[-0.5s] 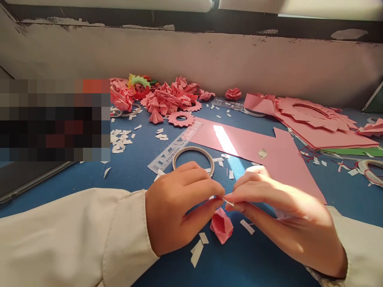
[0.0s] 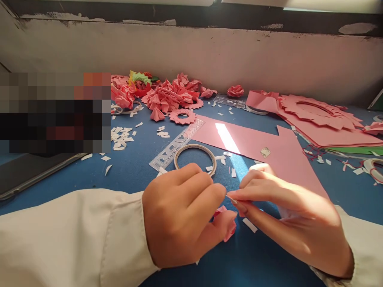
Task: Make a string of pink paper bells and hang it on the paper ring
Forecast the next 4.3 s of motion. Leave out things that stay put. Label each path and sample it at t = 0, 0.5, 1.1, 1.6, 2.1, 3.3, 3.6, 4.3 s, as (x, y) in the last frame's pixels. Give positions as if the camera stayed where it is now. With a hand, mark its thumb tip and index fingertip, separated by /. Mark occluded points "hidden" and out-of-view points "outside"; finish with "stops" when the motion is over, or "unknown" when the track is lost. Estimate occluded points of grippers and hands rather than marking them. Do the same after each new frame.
small piece of double-sided tape: (232, 200) (234, 208) (234, 207) (228, 189) (224, 189) (225, 181) (224, 182) (220, 185)
left hand: (228, 209)/(224, 200) (230, 212)/(220, 213) (227, 209)/(220, 216) (205, 194)/(200, 206) (217, 192)/(223, 183) (220, 180)/(220, 187) (216, 182)/(219, 190) (219, 182)/(219, 194)
right hand: (241, 199)/(232, 201) (240, 205)/(235, 208) (239, 206)/(234, 208) (246, 207)/(235, 193) (249, 208)/(231, 191) (256, 196)/(231, 182) (254, 203)/(231, 185) (249, 214)/(227, 191)

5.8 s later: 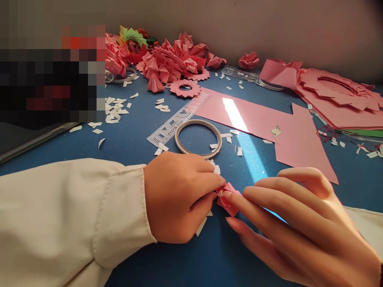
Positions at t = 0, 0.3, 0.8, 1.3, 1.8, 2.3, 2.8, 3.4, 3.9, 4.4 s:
small pink paper bell: (229, 199) (228, 199) (229, 198) (229, 194) (230, 190) (237, 193) (240, 197) (252, 204) (259, 197) (246, 189)
left hand: (213, 189)/(221, 195) (211, 191)/(218, 200) (217, 188)/(222, 200) (217, 184)/(209, 188) (220, 182)/(211, 187) (215, 195)/(217, 200) (222, 190)/(209, 198) (239, 213)/(221, 215) (239, 212)/(227, 211) (223, 185)/(213, 197)
right hand: (235, 214)/(227, 202) (232, 211)/(227, 200) (236, 211)/(225, 201) (245, 218)/(233, 218) (233, 194)/(224, 176) (236, 195)/(221, 178) (239, 204)/(227, 184) (245, 200)/(231, 192) (248, 195)/(241, 193) (249, 205)/(235, 168)

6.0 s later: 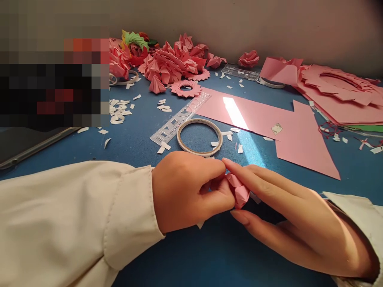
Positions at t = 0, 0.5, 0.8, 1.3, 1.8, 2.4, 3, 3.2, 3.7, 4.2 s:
small pink paper bell: (238, 191) (246, 171) (249, 173) (231, 181) (240, 155) (234, 156) (223, 165) (221, 161) (220, 163) (218, 164)
left hand: (223, 180)/(216, 196) (226, 174)/(214, 203) (229, 188)/(238, 189) (228, 197)/(216, 195) (163, 104)/(127, 73) (190, 131)/(190, 126) (212, 169)/(207, 167) (160, 110)/(160, 92) (146, 92)/(132, 69) (134, 92)/(83, 72)
right hand: (240, 208)/(223, 162) (252, 176)/(238, 168) (253, 168)/(236, 173) (240, 192)/(220, 174) (248, 147)/(230, 155) (243, 161)/(226, 154) (241, 176)/(227, 155) (244, 169)/(224, 156) (243, 172)/(222, 157) (241, 180)/(217, 164)

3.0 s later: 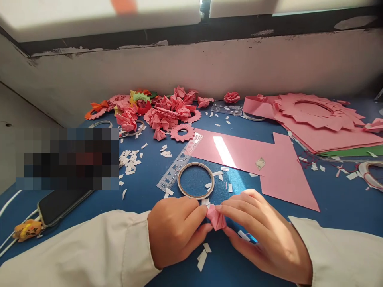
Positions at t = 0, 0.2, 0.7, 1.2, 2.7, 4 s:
left hand: (208, 222)/(206, 216) (168, 177)/(167, 161) (156, 153)/(145, 136) (147, 153)/(112, 143) (213, 220)/(213, 219) (211, 216)/(214, 219)
right hand: (231, 224)/(216, 212) (234, 217)/(216, 208) (233, 219)/(215, 209) (231, 228)/(212, 216) (226, 222)/(217, 215) (228, 218)/(216, 214)

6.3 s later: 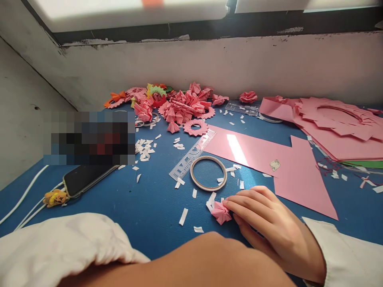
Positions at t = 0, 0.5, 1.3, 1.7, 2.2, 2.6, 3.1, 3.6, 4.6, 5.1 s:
small pink paper bell: (221, 212) (220, 207) (221, 209) (226, 205) (240, 200) stops
larger pink paper bell: (173, 127) (173, 127) (173, 127) (178, 127) (223, 192) (220, 193) (221, 190) stops
red string: hidden hidden hidden hidden hidden hidden hidden (334, 162) (341, 160) (350, 156)
right hand: (240, 216)/(224, 206) (244, 216)/(226, 207) (240, 211)/(225, 201) (237, 212)/(222, 211) (256, 197)/(242, 194) (331, 168)/(327, 162) (341, 163)/(336, 159) (352, 156)/(357, 157) (355, 154)/(354, 153) unknown

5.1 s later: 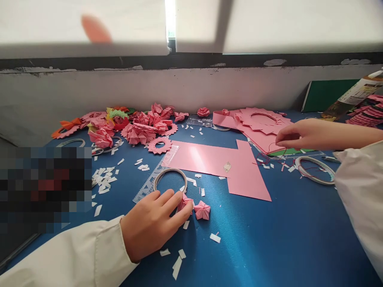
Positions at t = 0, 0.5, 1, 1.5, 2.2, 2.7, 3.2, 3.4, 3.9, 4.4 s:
red string: (266, 155) (264, 152) (194, 261) (185, 251) (197, 243) (186, 240) (185, 224) (186, 229) (190, 229) (181, 214)
left hand: (182, 211)/(191, 206) (184, 215)/(195, 207) (183, 257)/(171, 278) unknown

